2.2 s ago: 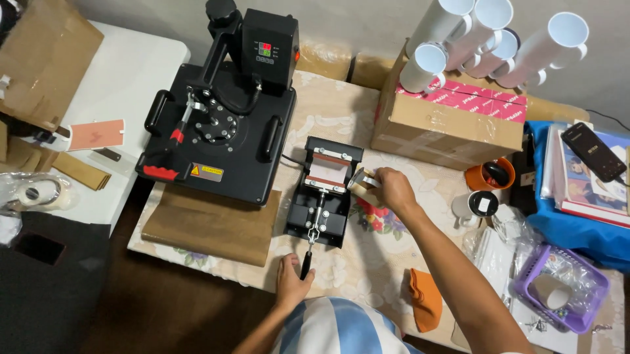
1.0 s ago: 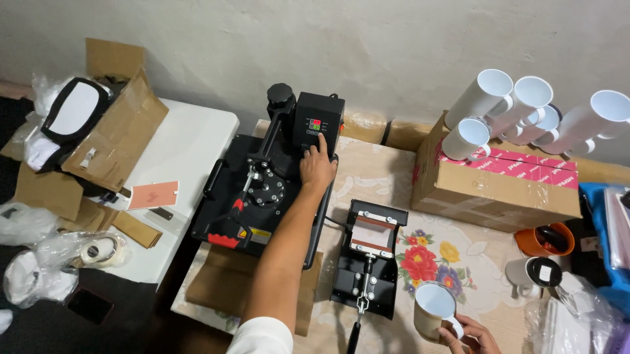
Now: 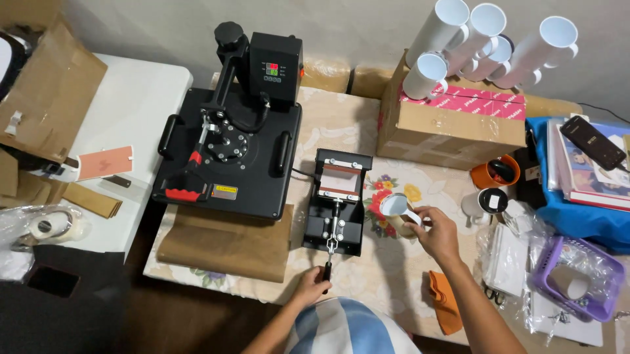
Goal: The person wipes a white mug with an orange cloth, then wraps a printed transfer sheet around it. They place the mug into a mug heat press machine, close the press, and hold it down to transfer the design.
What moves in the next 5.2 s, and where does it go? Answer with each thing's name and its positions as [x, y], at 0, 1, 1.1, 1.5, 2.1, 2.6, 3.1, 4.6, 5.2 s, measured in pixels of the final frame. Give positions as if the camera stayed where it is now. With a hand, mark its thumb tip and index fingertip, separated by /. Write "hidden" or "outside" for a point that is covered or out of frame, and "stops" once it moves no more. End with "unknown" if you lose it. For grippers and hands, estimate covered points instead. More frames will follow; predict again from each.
white mug with transfer sheet: [398, 213] [381, 192] stops
left hand: [330, 284]/[330, 277] [342, 268]/[333, 278] stops
right hand: [406, 225]/[417, 223] [390, 198]/[398, 195] [392, 198]/[399, 194] [389, 197]/[397, 195] [388, 199]/[397, 194] [387, 199]/[395, 196] [386, 200]/[396, 197] [387, 200]/[395, 196] [383, 196]/[393, 194]

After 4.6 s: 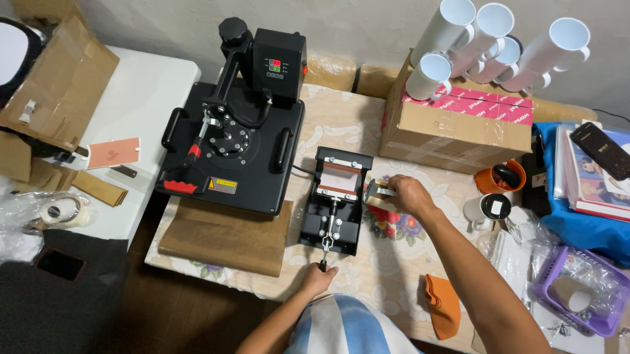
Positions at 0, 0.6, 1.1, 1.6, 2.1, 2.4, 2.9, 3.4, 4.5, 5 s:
white mug with transfer sheet: [378, 193] [376, 192] [370, 190] [366, 189] [364, 186] [360, 183] [333, 176] [330, 174] [341, 173] [341, 173]
orange cloth: [443, 306] [443, 306] [443, 306] [443, 306] [443, 306] [443, 306] [443, 306] [443, 306] [439, 267] [348, 239]
black mug press lever handle: [323, 265] [324, 266] [324, 267] [324, 266] [325, 266] [326, 266] [323, 273] [322, 254] [341, 187] [341, 188]
left hand: [337, 266]/[326, 277] [338, 267]/[329, 276] [338, 267]/[328, 278] [338, 268]/[327, 277] [339, 268]/[328, 279] [339, 267]/[327, 279] [338, 277]/[328, 283] [333, 244]/[329, 243] [345, 174]/[341, 187] [348, 174]/[343, 186]
right hand: [385, 199]/[393, 196] [381, 195]/[391, 194] [378, 196]/[383, 190] [374, 194]/[381, 190] [377, 193]/[381, 188] [369, 192]/[374, 185] [328, 183]/[342, 180] [335, 176]/[333, 168] [438, 261]/[442, 259] [336, 258]/[351, 220]

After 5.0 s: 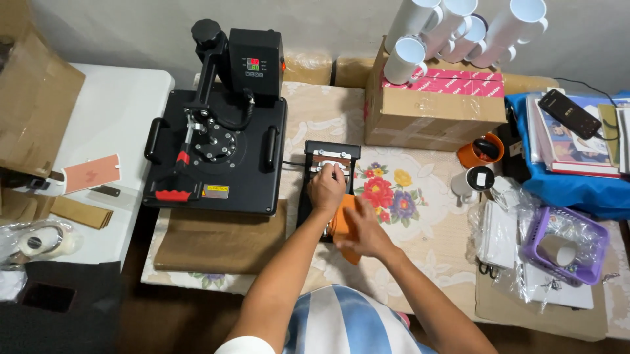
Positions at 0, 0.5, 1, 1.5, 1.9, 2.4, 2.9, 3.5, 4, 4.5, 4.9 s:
orange cloth: [345, 226] [340, 224] [344, 222] [347, 203] stops
right hand: [335, 247]/[345, 208] [330, 226]/[333, 213] [322, 224]/[327, 214] [326, 222]/[329, 215] [326, 222]/[329, 215] [328, 225]/[330, 215] stops

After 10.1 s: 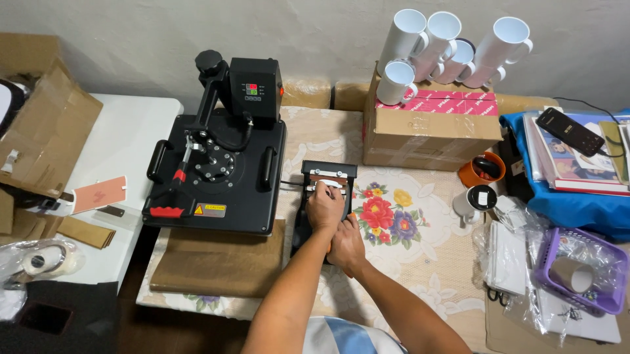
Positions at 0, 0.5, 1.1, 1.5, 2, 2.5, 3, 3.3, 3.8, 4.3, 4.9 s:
orange cloth: [350, 217] [351, 217] [351, 216] [351, 216] [351, 217] [351, 217] [351, 217] [351, 217] [352, 217] [349, 221] [331, 248]

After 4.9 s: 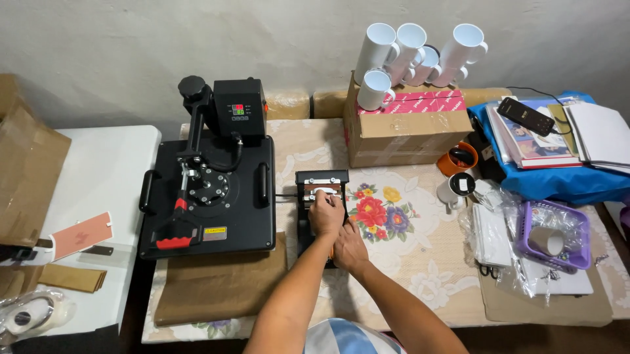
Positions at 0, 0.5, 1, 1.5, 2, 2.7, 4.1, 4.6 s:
right hand: [332, 247]/[331, 233] [334, 250]/[333, 236] [335, 255]/[334, 237] [335, 257]/[336, 238] stops

